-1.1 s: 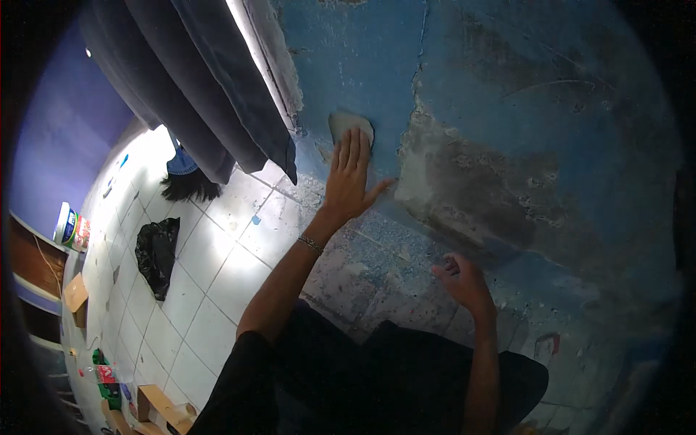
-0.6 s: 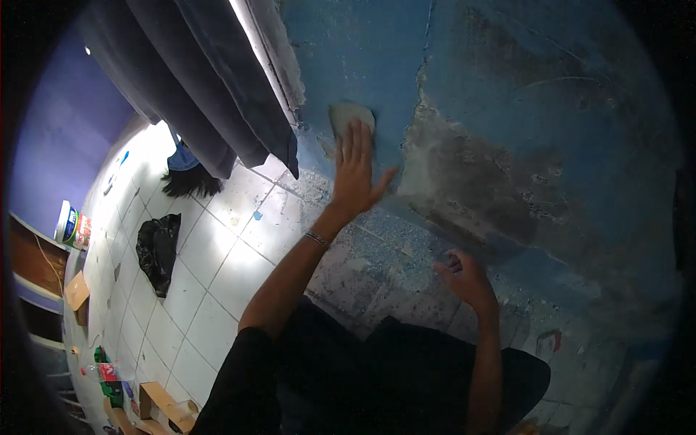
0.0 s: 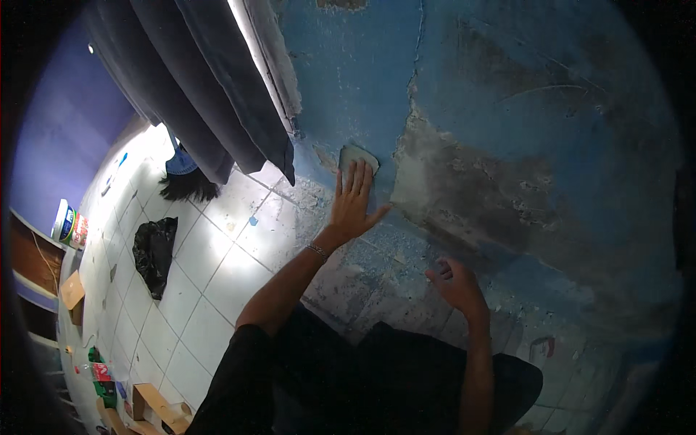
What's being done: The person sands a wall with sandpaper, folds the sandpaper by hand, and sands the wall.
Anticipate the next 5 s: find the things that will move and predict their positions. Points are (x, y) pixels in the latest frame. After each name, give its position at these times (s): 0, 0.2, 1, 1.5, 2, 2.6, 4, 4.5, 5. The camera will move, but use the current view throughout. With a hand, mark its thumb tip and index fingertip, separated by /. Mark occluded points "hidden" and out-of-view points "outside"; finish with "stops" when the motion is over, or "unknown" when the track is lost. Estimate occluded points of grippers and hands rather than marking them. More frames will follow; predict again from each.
gray sandpaper sheet: (358, 162) (344, 113) (349, 105) (355, 129) (361, 151) hidden (358, 124) (351, 126) (354, 150)
left hand: (387, 200)/(363, 161) (388, 171)/(355, 129) (398, 167)/(363, 119) unknown

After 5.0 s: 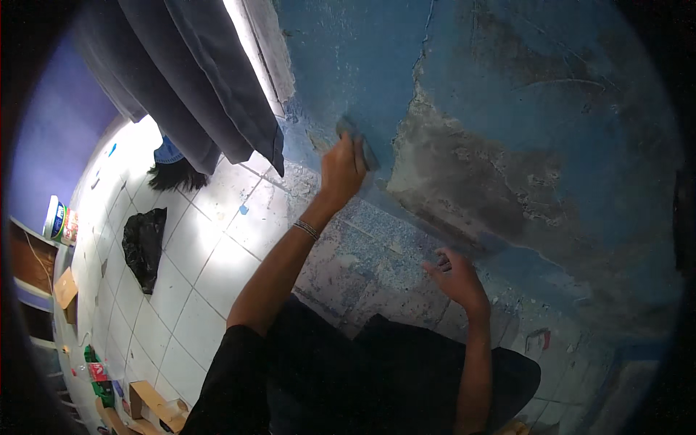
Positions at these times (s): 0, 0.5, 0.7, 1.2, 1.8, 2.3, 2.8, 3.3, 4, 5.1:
gray sandpaper sheet: (352, 136) (360, 116) (360, 118) (361, 145) (350, 110) (351, 135) (354, 143) (352, 123) (354, 138) (351, 142)
left hand: (361, 138)/(353, 141) (366, 130)/(357, 126) (363, 133)/(357, 129) (357, 148)/(353, 144) (353, 122)/(347, 123) (352, 137)/(345, 139) (357, 144)/(350, 148) (355, 133)/(347, 139) (355, 140)/(351, 141) (353, 147)/(347, 148)

